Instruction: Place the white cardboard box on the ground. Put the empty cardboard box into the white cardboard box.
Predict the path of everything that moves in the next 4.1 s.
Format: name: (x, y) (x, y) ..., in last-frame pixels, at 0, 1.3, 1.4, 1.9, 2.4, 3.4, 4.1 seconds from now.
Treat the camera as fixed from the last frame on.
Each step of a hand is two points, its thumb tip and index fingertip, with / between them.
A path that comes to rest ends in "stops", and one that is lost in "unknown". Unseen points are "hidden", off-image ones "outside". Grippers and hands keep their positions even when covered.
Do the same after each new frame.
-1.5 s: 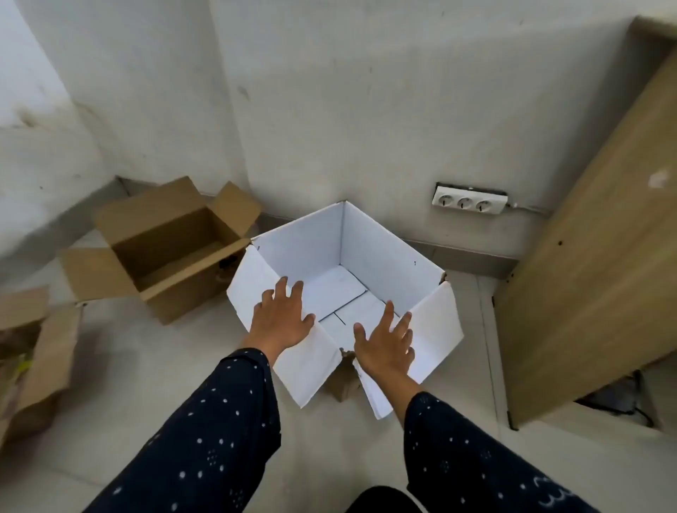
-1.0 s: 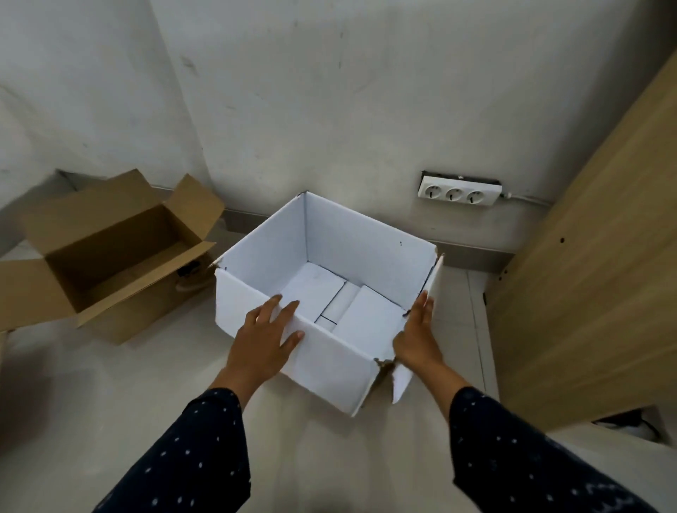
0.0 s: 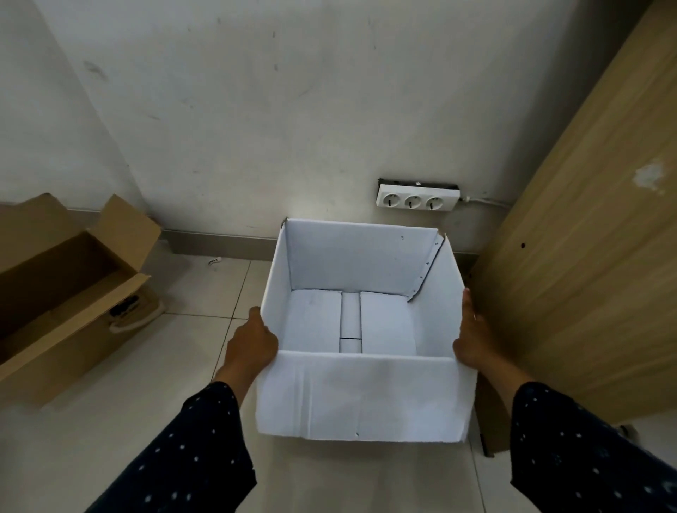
white cardboard box: (363, 323) (284, 314) stops
plain brown cardboard box: (55, 301) (84, 293) (99, 291) (100, 297) (135, 328) (165, 306) (165, 306)
left hand: (267, 329)/(261, 318) (27, 374)/(49, 332) (29, 380)/(51, 336) (46, 361)/(21, 351) (39, 372)/outside outside outside
right hand: (451, 343)/(468, 292) (131, 328)/(148, 316) (132, 346)/(149, 335) (151, 314)/(179, 291) (179, 320)/(197, 285) (87, 336)/(82, 294) outside

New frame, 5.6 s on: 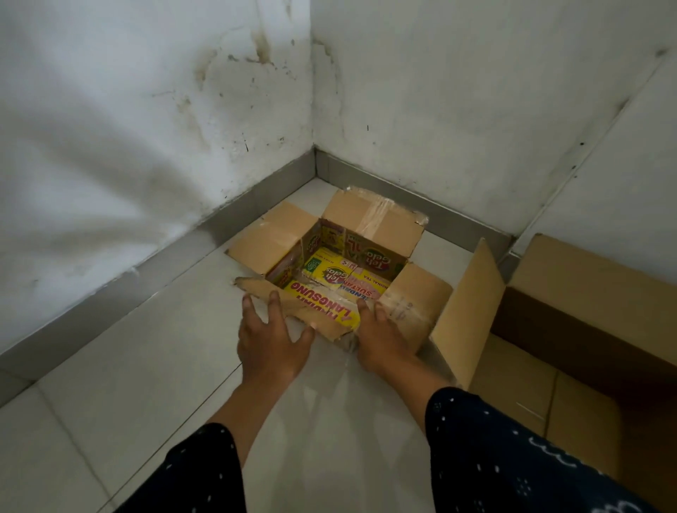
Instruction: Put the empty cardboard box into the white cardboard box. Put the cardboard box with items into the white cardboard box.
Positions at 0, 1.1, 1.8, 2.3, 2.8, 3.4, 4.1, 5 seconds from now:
plain brown cardboard box: (566, 381) (588, 409) (593, 399) outside hidden outside outside hidden
left hand: (312, 324)/(273, 289) (529, 374)/(502, 308) (516, 313)/(508, 308) outside unknown
right hand: (361, 343)/(360, 296) outside outside unknown

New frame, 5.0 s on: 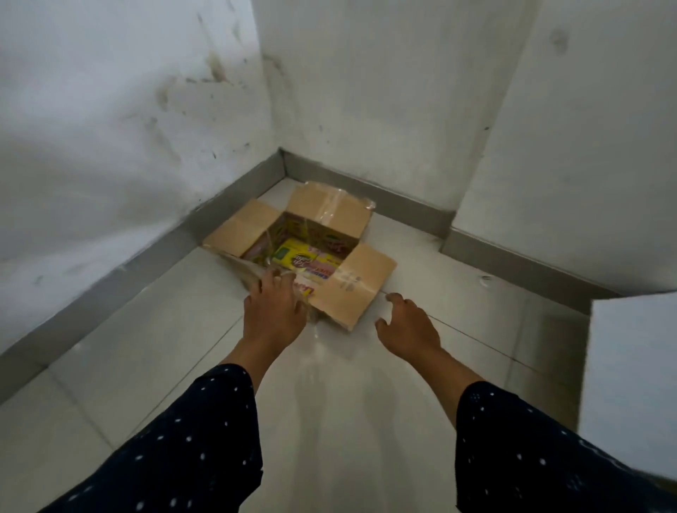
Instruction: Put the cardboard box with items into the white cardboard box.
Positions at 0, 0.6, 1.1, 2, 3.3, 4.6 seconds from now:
white cardboard box: (637, 386) (637, 386) (637, 386) (637, 386) (637, 386) (648, 434)
small cardboard box with yellow printed interior: (305, 254) (310, 260) (370, 299) outside outside outside
left hand: (298, 298)/(288, 274) (268, 261)/(263, 263) (295, 303)/(283, 302) outside outside outside
right hand: (375, 317)/(386, 296) (370, 294)/(391, 284) (446, 285)/(449, 286) outside outside outside

